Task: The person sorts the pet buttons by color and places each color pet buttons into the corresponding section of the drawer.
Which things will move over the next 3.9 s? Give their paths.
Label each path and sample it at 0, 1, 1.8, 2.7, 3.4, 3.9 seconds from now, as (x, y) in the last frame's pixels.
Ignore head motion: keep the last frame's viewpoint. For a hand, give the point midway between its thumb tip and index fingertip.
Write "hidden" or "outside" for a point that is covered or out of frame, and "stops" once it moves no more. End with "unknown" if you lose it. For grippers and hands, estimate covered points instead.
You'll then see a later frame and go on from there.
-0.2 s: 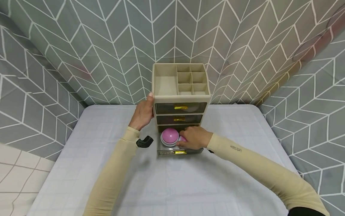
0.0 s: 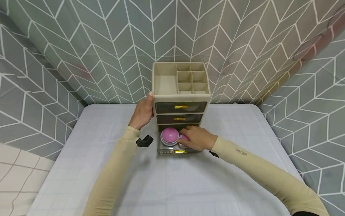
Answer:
translucent drawer with gold handle: (180, 146) (180, 146) (181, 146) (179, 133) (178, 128) hidden
right hand: (179, 139) (179, 170) (176, 156) (176, 139) (175, 131) unknown

